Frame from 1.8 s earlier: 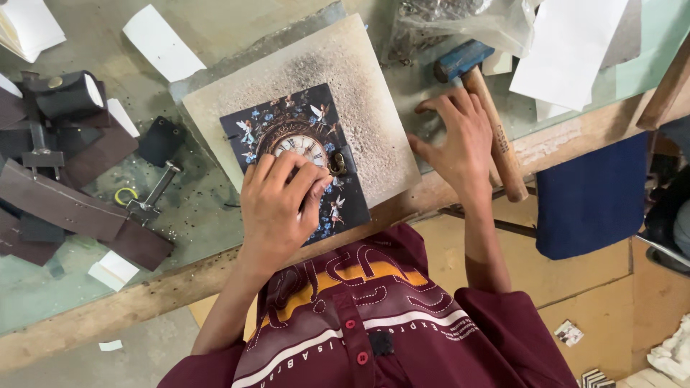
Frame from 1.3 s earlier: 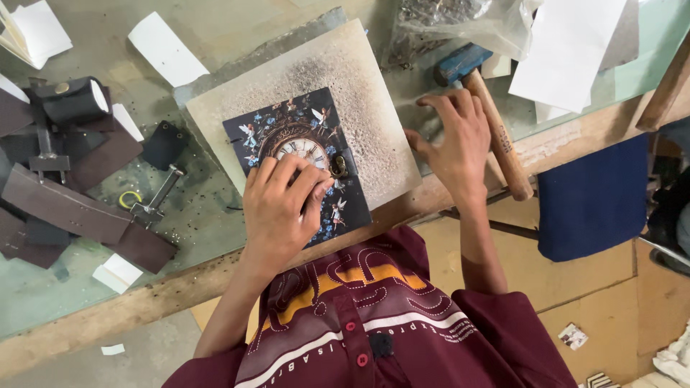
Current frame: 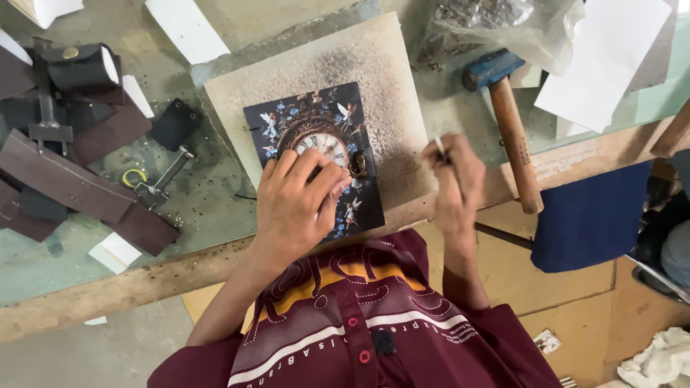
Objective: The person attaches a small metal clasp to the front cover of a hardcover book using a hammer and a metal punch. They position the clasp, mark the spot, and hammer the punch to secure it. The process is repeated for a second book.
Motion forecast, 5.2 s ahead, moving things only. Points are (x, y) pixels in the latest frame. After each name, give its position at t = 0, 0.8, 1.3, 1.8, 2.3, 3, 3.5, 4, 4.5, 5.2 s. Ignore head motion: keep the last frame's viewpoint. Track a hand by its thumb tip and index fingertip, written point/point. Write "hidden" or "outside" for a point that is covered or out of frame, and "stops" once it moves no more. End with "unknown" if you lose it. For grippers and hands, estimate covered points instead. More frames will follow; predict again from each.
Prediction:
thin white pen: (442, 151) (503, 211) (447, 180) (456, 175) (376, 214) (495, 190) (433, 184) (417, 177) (409, 181) (482, 155)
left hand: (341, 183)/(340, 181) (335, 185)/(338, 180) (332, 185)/(338, 178) (337, 183)/(339, 178) (347, 186)/(340, 181) (346, 184)/(343, 175) (340, 188)/(339, 181) (338, 191)/(340, 180) (337, 193)/(340, 180) (362, 220)/(348, 192)
right hand: (444, 162)/(433, 149) (464, 168)/(451, 142) (430, 168)/(430, 148) (435, 189)/(423, 168) (366, 182)/(367, 162) (442, 173)/(413, 168) (404, 170)/(389, 157) (382, 168)/(398, 166) (371, 168)/(386, 170) (477, 145)/(483, 129)

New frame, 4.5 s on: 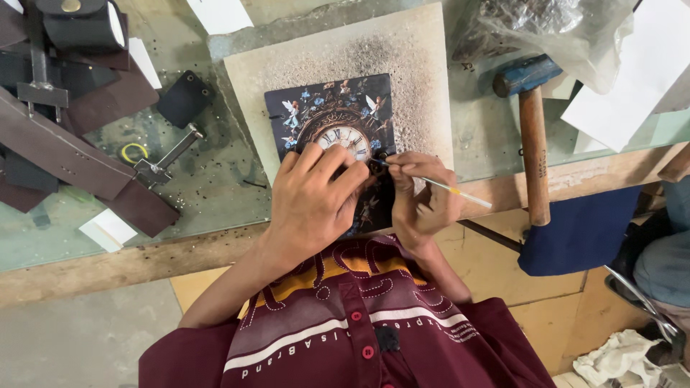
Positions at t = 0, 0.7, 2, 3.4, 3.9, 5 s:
dark hardcover book with clock design: (332, 157) (332, 152) (322, 207) (310, 53) (319, 56) (315, 74)
thin white pen: (433, 182) (508, 161) hidden hidden hidden hidden
T-shaped metal punch: (171, 155) (171, 155) (171, 155) hidden (213, 118) (328, 55)
left hand: (354, 187)/(360, 175) (378, 218)/(368, 188) (333, 262)/(302, 225) (193, 163)/(158, 134) (204, 134)/(228, 115) (340, 81)/(322, 35)
right hand: (393, 164)/(410, 168) (505, 150)/(511, 133) (381, 253)/(372, 236) (387, 144)/(398, 111) (394, 137)/(398, 106) (395, 155)/(403, 120)

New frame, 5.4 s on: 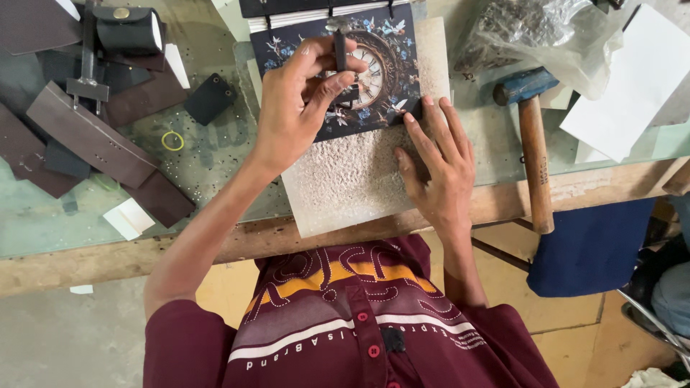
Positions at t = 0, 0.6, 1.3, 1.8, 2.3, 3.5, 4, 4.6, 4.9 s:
T-shaped metal punch: (342, 59) (343, 63) (346, 70) (348, 73) (349, 78) (360, 83) stops
blue-headed hammer with wooden handle: (533, 138) (533, 138) (533, 138) (533, 138) (532, 136) (460, 135) (477, 140) (473, 137) (466, 140)
left hand: (353, 75)/(352, 43) (353, 78)/(351, 53) (356, 86)/(355, 69) (355, 87)/(353, 71) (354, 91)/(351, 78) (358, 96)/(355, 86) (362, 96)/(353, 82) (357, 96)/(353, 78) (354, 96)/(346, 85)
right hand: (401, 151)/(408, 117) (401, 152)/(408, 117) (403, 152)/(408, 116) (404, 152)/(409, 117) (507, 155)/(550, 145) (477, 199)/(453, 173) (483, 189)/(463, 166) (481, 186)/(462, 166) (480, 193)/(458, 174)

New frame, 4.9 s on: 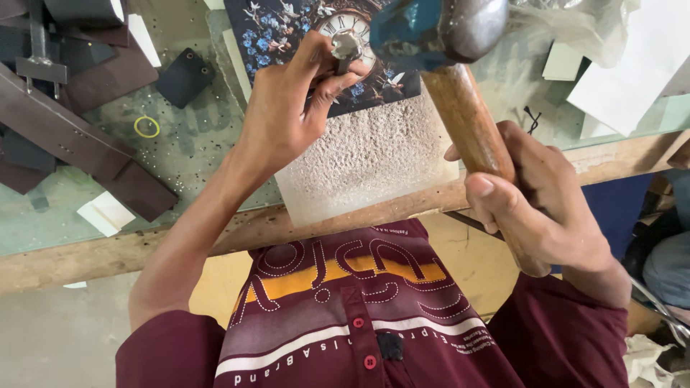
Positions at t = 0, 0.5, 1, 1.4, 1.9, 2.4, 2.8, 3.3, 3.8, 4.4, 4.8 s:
dark hardcover book with clock design: (318, 43) (318, 43) (318, 43) (318, 43) (318, 43) (318, 43) (318, 43) (318, 43) outside outside outside
T-shaped metal punch: (344, 56) (346, 65) (356, 58) (365, 49) (357, 55) (354, 61) (354, 71) (201, 86) (166, 113) stops
blue-headed hammer with wooden handle: (469, 119) (440, 124) (684, 188) (474, 117) (580, 123) (472, 134) (508, 127) (544, 158) stops
left hand: (343, 73)/(333, 61) (352, 78)/(336, 66) (350, 81)/(348, 68) (354, 76)/(347, 54) (352, 78)/(342, 58) (352, 81)/(344, 56) (344, 78)/(360, 64) (228, 98)/(228, 91) (123, 106)/(108, 91) (341, 233)/(352, 142) (395, 212)/(356, 110)
right hand: (487, 177)/(460, 156) (462, 182)/(447, 159) (507, 193)/(499, 170) (496, 155)/(472, 149) (503, 167)/(475, 149) (469, 157)/(469, 161) (489, 143)/(515, 141) (450, 110)/(491, 62) (365, 56)/(334, 13) (496, 239)/(498, 252) (460, 249)/(562, 208)

